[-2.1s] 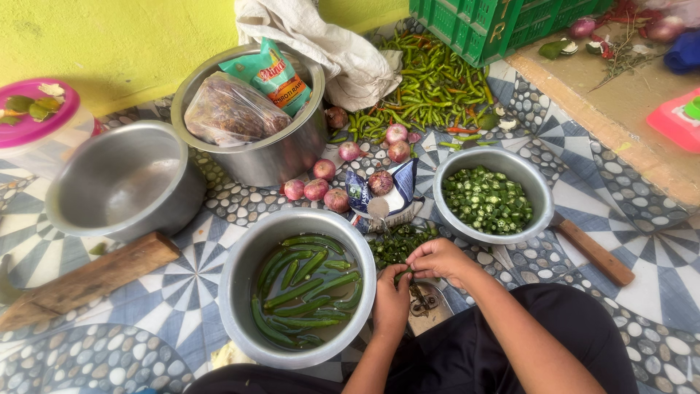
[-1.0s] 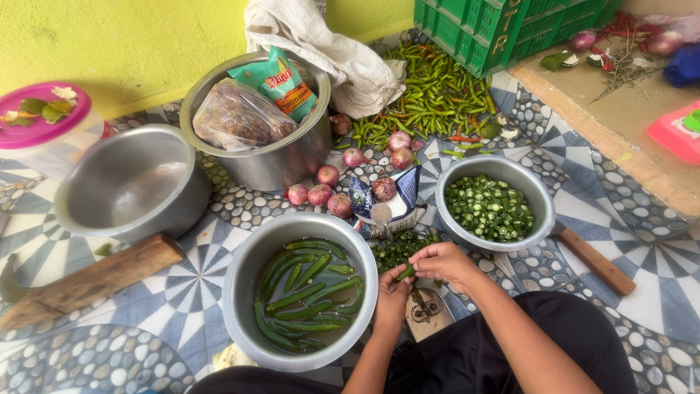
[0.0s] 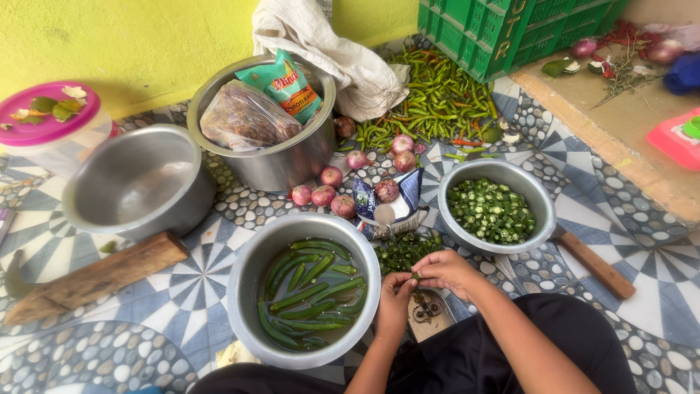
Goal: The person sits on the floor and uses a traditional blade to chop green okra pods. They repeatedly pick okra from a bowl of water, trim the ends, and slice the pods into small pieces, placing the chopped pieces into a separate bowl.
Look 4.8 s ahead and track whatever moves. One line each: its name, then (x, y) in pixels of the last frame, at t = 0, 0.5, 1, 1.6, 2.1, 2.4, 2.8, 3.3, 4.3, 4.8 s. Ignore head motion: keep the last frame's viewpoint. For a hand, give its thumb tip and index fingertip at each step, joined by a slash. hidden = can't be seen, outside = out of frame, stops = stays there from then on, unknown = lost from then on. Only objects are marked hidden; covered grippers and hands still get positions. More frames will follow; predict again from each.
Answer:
left hand: (415, 281)/(412, 277) (411, 282)/(410, 276) (415, 282)/(412, 278) (413, 285)/(414, 283) (417, 281)/(412, 280) (412, 282)/(411, 282) (406, 283)/(407, 277) (410, 283)/(413, 279) (419, 300)/(421, 299) (336, 281)/(335, 280)
right hand: (420, 270)/(415, 270) (417, 274)/(415, 273) (417, 275)/(415, 273) (419, 277)/(419, 277) (419, 272)/(417, 272) (419, 272)/(417, 273) (418, 275)/(414, 273) (419, 276)/(416, 275) (435, 260)/(432, 255) (496, 170)/(496, 161)

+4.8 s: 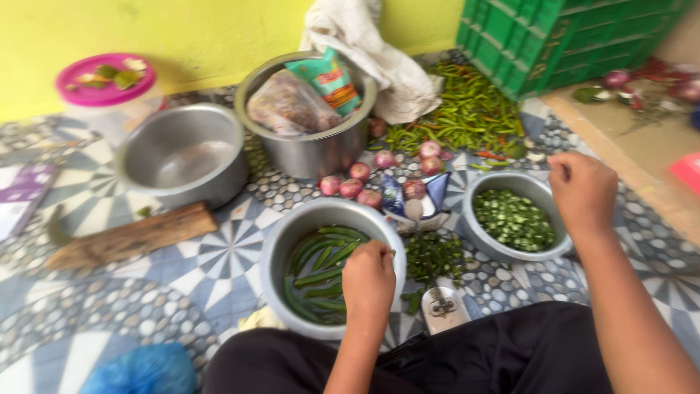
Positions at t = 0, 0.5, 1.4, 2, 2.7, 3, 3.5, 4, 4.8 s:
handful of green okra pods: hidden hidden (354, 241) (438, 258) (438, 277) (439, 271) (439, 274) (439, 267) (438, 273)
left hand: (388, 253)/(386, 252) (339, 289)/(330, 282) (352, 235)/(347, 228) (432, 281)/(434, 260) (427, 284)/(433, 273) (436, 269)/(435, 265) (439, 278)/(436, 275) (444, 266)/(441, 262) (442, 271)/(441, 267)
right hand: (549, 174)/(549, 165) (350, 257)/(335, 243) (365, 255)/(353, 229) (446, 255)/(436, 251) (448, 278)/(445, 276) (444, 266)/(441, 265) (443, 267)/(442, 269) (446, 259)/(443, 257) (450, 262)/(447, 262)

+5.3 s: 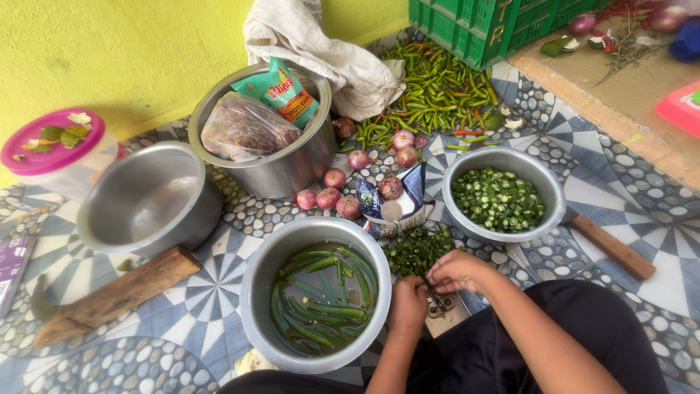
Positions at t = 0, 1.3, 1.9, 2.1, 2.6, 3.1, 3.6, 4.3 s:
right hand: (430, 278)/(428, 275) (430, 278)/(430, 278) (428, 268)/(426, 270) (427, 266)/(427, 270) (426, 265)/(425, 265) (425, 264)/(425, 265) (426, 275)/(427, 276) (431, 281)/(429, 279)

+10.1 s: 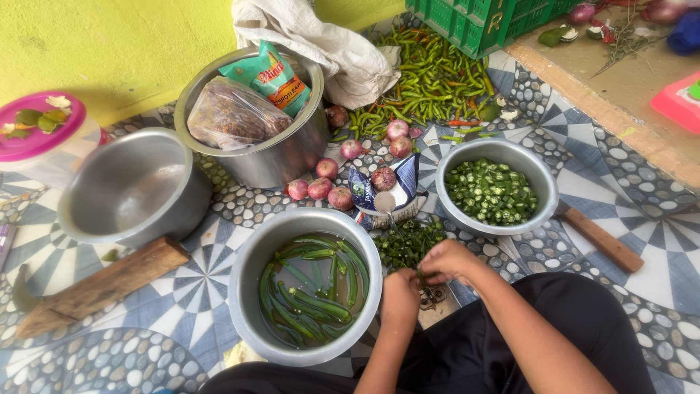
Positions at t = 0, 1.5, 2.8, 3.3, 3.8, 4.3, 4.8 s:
handful of green okra pods: hidden hidden hidden (311, 302) (326, 271) (407, 262) (411, 274)
left hand: (415, 280)/(417, 275) (422, 291)/(401, 268) (352, 324)/(325, 338) (338, 327)/(318, 320) (332, 277)/(337, 261) (403, 288)/(398, 264) (406, 294)/(402, 277)
right hand: (423, 270)/(422, 269) (489, 190)/(480, 173) (315, 288)/(305, 274) (327, 293)/(311, 287) (337, 284)/(320, 261) (409, 255)/(402, 250) (420, 271)/(415, 268)

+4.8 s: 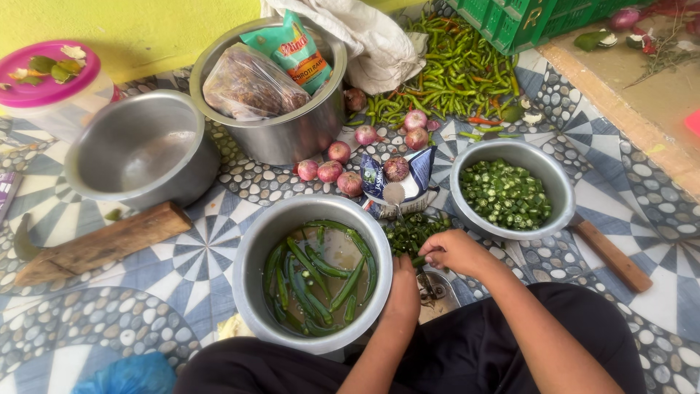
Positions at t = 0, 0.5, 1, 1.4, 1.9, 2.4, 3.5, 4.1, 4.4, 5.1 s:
left hand: (410, 281)/(408, 263) (405, 276)/(405, 263) (413, 269)/(411, 262) (410, 272)/(407, 269) (411, 266)/(410, 258) (413, 263)/(410, 254) (412, 272)/(411, 262) (417, 262)/(414, 256) (416, 270)/(412, 266) (418, 261)/(410, 257)

